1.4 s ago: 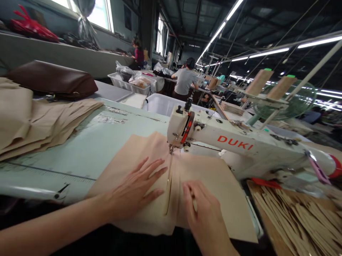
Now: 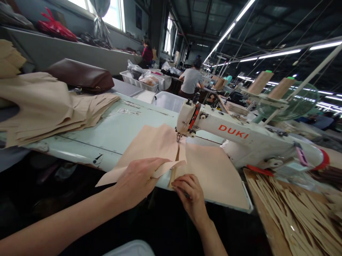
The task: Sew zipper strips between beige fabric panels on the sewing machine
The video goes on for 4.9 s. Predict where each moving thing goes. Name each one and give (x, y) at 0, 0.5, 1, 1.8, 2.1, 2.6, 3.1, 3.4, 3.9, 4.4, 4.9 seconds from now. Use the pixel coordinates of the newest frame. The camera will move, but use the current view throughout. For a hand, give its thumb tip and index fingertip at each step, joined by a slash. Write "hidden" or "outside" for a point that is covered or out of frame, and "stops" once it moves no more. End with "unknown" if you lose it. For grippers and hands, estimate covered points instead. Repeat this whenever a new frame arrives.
beige fabric panels with zipper: (174, 160) (174, 163) (176, 169) (174, 165) (174, 157) (176, 152) (175, 149) (175, 149) (174, 143) (173, 137) (173, 133)
left hand: (159, 172)/(172, 165) (150, 191)/(174, 182) (154, 194)/(175, 188) (164, 194)/(175, 184) unknown
right hand: (177, 187)/(172, 185) (176, 189)/(173, 194) (182, 188)/(178, 197) (184, 174)/(173, 162) (182, 165)/(173, 157) (185, 159)/(175, 149) (181, 145)/(181, 145) (183, 141)/(181, 141) (186, 145)/(180, 140) stops

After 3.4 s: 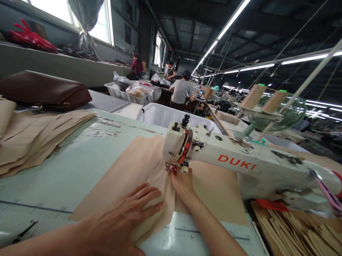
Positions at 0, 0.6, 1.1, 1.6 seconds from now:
beige fabric panels with zipper: (163, 186) (162, 177) (161, 167) (160, 163)
left hand: outside/(166, 205) (150, 242)/(169, 195) (156, 216)/(173, 179) (160, 210)/(173, 178)
right hand: (174, 168)/(172, 168) (178, 175)/(170, 169) (179, 177)/(169, 172) (179, 177)/(168, 174)

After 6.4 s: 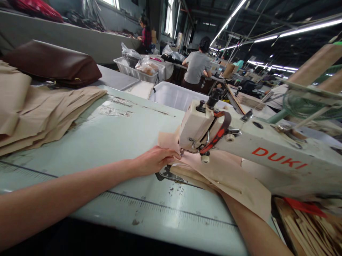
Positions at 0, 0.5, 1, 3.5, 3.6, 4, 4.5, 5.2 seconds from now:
beige fabric panels with zipper: (211, 169) (213, 171) (213, 171) (204, 162) (205, 164) (205, 160) (204, 160) (206, 157)
left hand: (175, 158)/(181, 160) (175, 160)/(180, 162) (170, 193)/(180, 172) (174, 191)/(187, 164) (174, 191)/(187, 164) (172, 190)/(186, 163) (171, 187)/(186, 160) (174, 182)/(185, 161)

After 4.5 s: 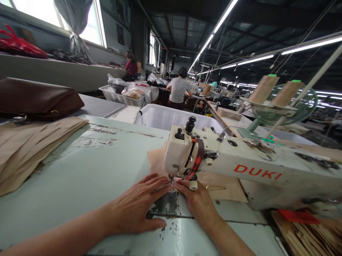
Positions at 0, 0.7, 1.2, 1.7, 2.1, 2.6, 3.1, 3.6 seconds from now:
beige fabric panels with zipper: (195, 182) (195, 179) outside outside outside outside outside outside
left hand: (162, 227)/(175, 187) (165, 219)/(174, 189) outside outside outside outside outside outside
right hand: (184, 191)/(172, 184) (193, 190)/(187, 181) outside outside/(173, 252) unknown

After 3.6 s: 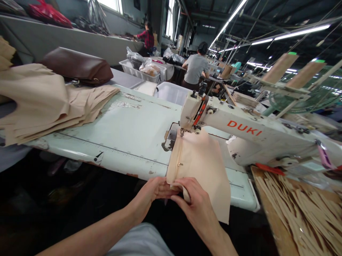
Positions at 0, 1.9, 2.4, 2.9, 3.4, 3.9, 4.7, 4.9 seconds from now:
beige fabric panels with zipper: (198, 165) (196, 152) (196, 152) (197, 151) (197, 154) (196, 158) (198, 147) (197, 146)
left hand: (169, 178)/(179, 184) (175, 165)/(183, 146) (173, 160)/(184, 143) (174, 153)/(181, 147) (174, 157)/(184, 151) (173, 165)/(183, 154) (176, 157)/(184, 146) (177, 154)/(185, 142)

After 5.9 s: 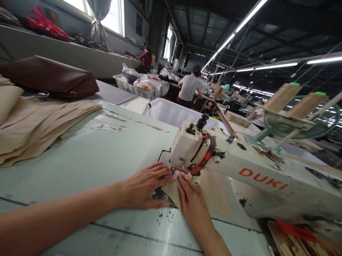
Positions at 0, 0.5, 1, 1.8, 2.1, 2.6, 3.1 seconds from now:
beige fabric panels with zipper: (195, 191) (194, 200) (189, 232) (194, 218) (195, 223) (189, 229) (113, 254)
left hand: (168, 209)/(180, 181) (164, 202)/(175, 183) (162, 208)/(175, 185) (162, 203)/(176, 181) (162, 204)/(177, 184) (159, 200)/(176, 184) (119, 212)/(120, 189)
right hand: (181, 189)/(177, 175) (183, 178)/(181, 176) (174, 194)/(176, 177) (175, 189)/(177, 174) (176, 189)/(178, 173) (183, 191)/(190, 176) (184, 226)/(186, 221)

